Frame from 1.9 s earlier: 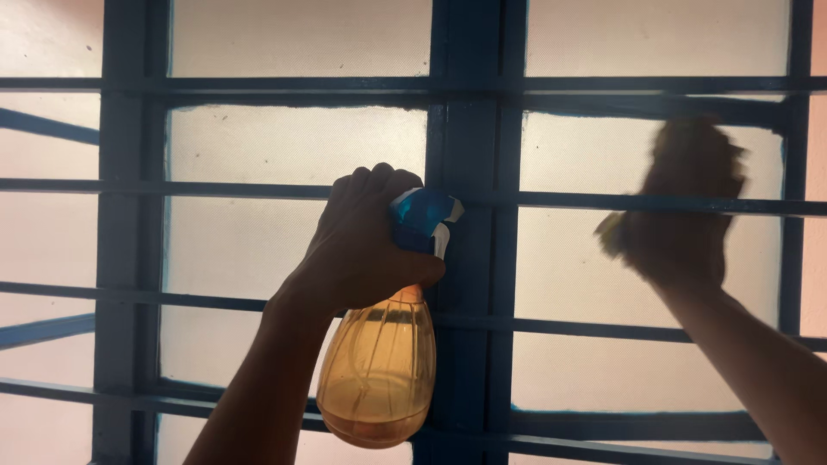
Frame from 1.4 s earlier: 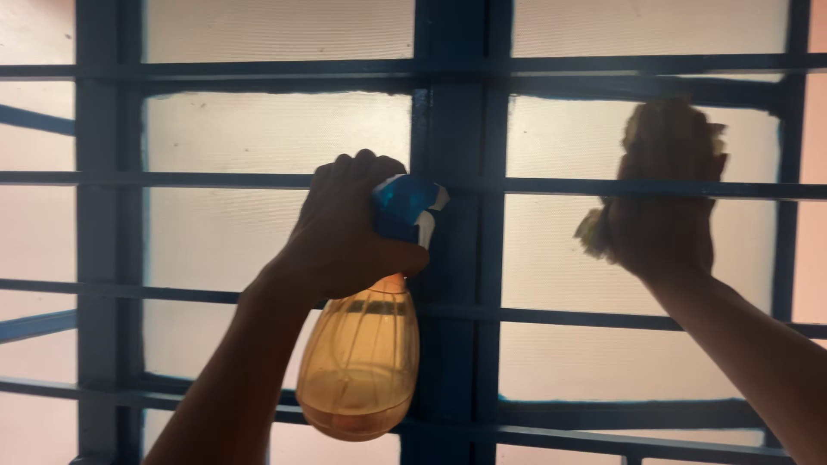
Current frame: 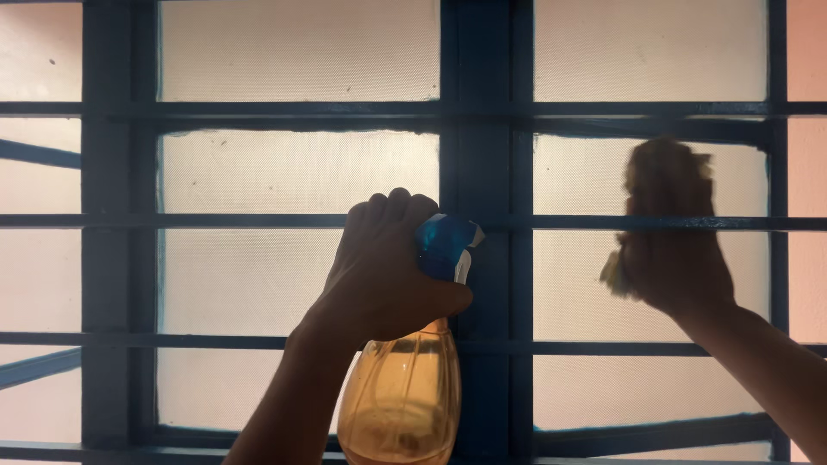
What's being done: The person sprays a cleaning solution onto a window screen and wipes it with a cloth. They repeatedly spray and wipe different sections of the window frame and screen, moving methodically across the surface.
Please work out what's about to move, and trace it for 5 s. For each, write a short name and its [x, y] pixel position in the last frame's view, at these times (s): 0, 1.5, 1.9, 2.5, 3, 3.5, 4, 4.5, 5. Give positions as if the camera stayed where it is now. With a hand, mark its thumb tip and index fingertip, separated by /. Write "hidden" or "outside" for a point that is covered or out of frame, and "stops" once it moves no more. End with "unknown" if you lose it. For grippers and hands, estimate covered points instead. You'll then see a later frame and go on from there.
orange spray bottle with blue nozzle: [407, 362] [424, 379] [403, 391] [421, 365] [409, 367] [390, 350] stops
yellowish cleaning cloth: [659, 211] [506, 287] [457, 325] [587, 224] [648, 221] [711, 210] [663, 210] [592, 246] [633, 233]
left hand: [462, 303]/[440, 240] [467, 318]/[422, 221] [460, 310]/[428, 211] [456, 324]/[422, 231] [452, 314]/[421, 240] [457, 302]/[439, 244] [454, 301]/[430, 237] [453, 304]/[436, 234] [446, 306]/[438, 231]
right hand: [636, 213]/[638, 168] [521, 292]/[509, 240] [473, 359]/[451, 306] [583, 260]/[585, 217] [603, 237]/[620, 224] [671, 217]/[700, 176] [633, 222]/[639, 189] [585, 261]/[584, 201] [603, 256]/[617, 185]

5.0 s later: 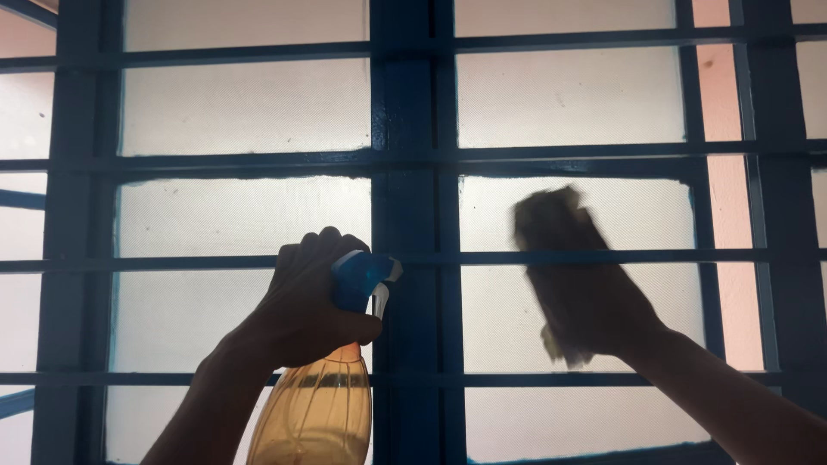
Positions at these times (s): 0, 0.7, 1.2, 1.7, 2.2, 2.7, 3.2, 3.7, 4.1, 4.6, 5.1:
orange spray bottle with blue nozzle: [323, 381] [323, 378] [325, 375] [309, 395] [299, 389] [293, 379] [290, 377] [291, 377] [294, 379] [293, 383] [302, 395]
yellowish cleaning cloth: [556, 265] [554, 263] [405, 331] [412, 304] [439, 262] [414, 203] [501, 221] [420, 313] [415, 327] [414, 331] [501, 298]
left hand: [377, 339]/[374, 266] [376, 335]/[377, 266] [372, 334]/[374, 265] [369, 353]/[370, 272] [361, 352]/[364, 272] [353, 352]/[348, 267] [350, 352]/[350, 268] [351, 351]/[351, 267] [353, 351]/[354, 263] [357, 348]/[359, 263] [373, 347]/[372, 267]
right hand: [533, 287]/[536, 220] [550, 286]/[548, 228] [422, 394]/[395, 346] [437, 361]/[386, 317] [467, 310]/[416, 284] [420, 273]/[399, 223] [495, 241]/[470, 209] [436, 354]/[393, 328] [419, 395]/[378, 353] [449, 374]/[397, 355] [499, 344]/[487, 280]

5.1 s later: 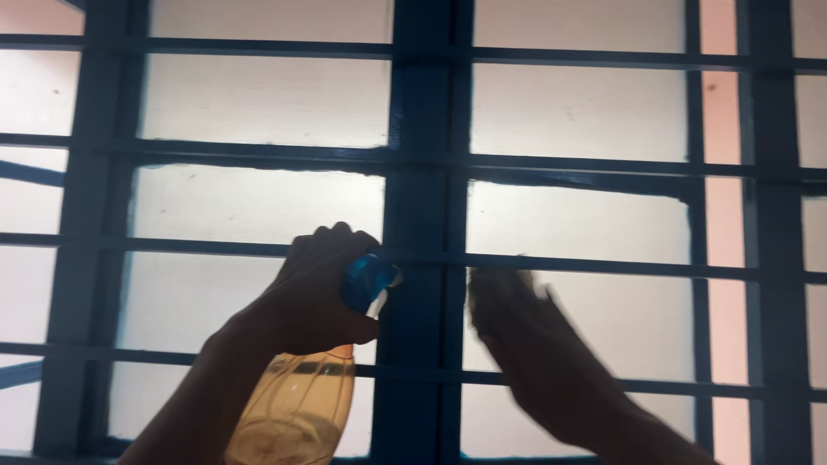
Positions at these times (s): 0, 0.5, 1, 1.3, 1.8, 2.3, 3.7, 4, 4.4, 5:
orange spray bottle with blue nozzle: [306, 381] [310, 379] [311, 384] [311, 375] [327, 378] [328, 380] [328, 373] [325, 374] stops
yellowish cleaning cloth: [501, 300] [522, 270] [601, 249] [548, 253] [541, 266] [597, 256] [591, 257] [622, 258] [613, 255] [611, 260]
right hand: [496, 344]/[489, 282] [506, 299]/[506, 263] [564, 269]/[581, 205] [532, 285]/[535, 227] [541, 288]/[531, 227] [570, 272]/[588, 212] [563, 275]/[574, 219] [578, 277]/[591, 226] [575, 256]/[599, 207] [573, 270]/[592, 214]

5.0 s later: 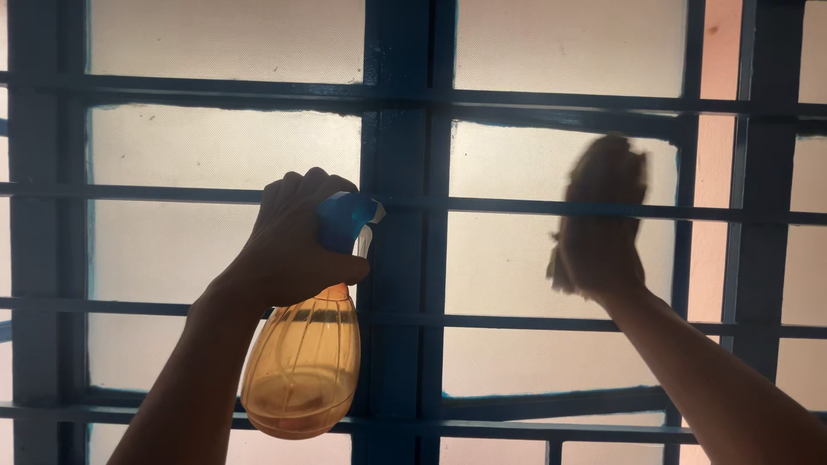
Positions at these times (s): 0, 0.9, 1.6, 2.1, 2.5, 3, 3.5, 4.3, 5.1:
yellowish cleaning cloth: [597, 207] [564, 208] [628, 197] [590, 197] [572, 204] [608, 199] [539, 207] [522, 214] [561, 204]
right hand: [559, 218]/[580, 159] [541, 232]/[549, 168] [575, 213]/[615, 151] [563, 204]/[579, 148] [542, 228]/[559, 159] [571, 193]/[608, 138] [516, 222]/[522, 165] [515, 219]/[508, 180] [528, 225]/[530, 159]

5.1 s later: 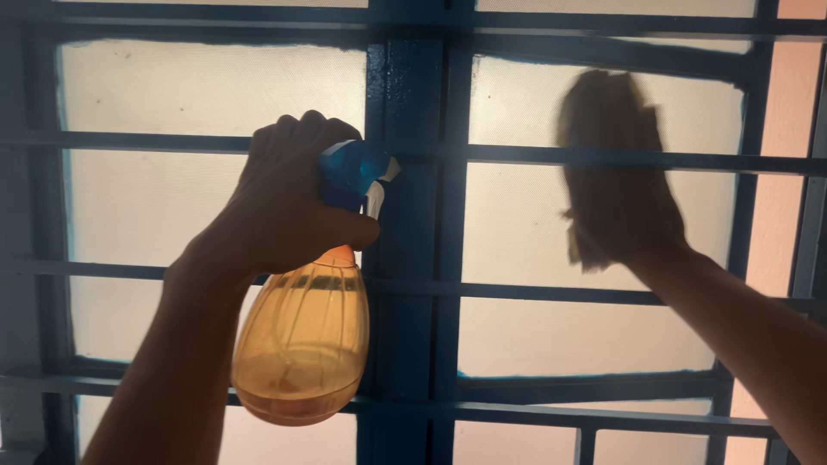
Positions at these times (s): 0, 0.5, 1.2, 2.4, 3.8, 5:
orange spray bottle with blue nozzle: [310, 297] [308, 292] [309, 278] [311, 292] [285, 290] [733, 269]
yellowish cleaning cloth: [601, 161] [560, 174] [556, 175] [654, 197] [634, 234] outside
left hand: [368, 243]/[355, 157] [368, 241]/[357, 156] [359, 228]/[357, 156] [368, 237]/[355, 166] [340, 240]/[333, 160] outside/[808, 79]
right hand: [559, 188]/[566, 106] [550, 206]/[534, 127] [541, 195]/[533, 131] [590, 197]/[649, 134] [642, 228]/[639, 162] outside

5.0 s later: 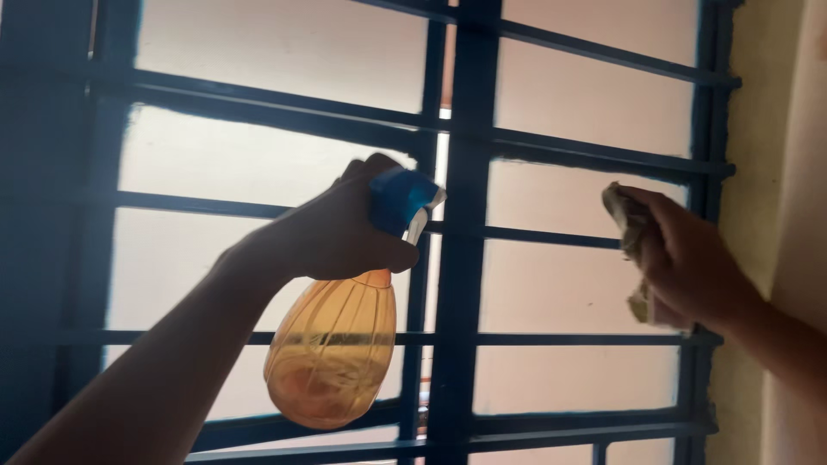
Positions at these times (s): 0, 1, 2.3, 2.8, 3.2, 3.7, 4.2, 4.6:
orange spray bottle with blue nozzle: [344, 310] [412, 342] [428, 349] [429, 354] [443, 346] [449, 333] [435, 297] [429, 256]
yellowish cleaning cloth: [640, 252] [613, 222] [552, 208] [637, 201] [590, 194] [586, 196] [629, 200] [617, 201]
left hand: [419, 270]/[401, 169] [468, 299]/[439, 242] [473, 307]/[435, 261] [470, 305]/[436, 269] [478, 299]/[444, 265] [483, 285]/[448, 266] [477, 252]/[446, 246] [461, 204]/[435, 191]
right hand: [640, 230]/[621, 190] [587, 218]/[621, 178] [498, 177]/[576, 157] [597, 175]/[661, 158] [578, 205]/[593, 171] [564, 202]/[586, 193] [562, 182]/[629, 159] [546, 185]/[626, 159]

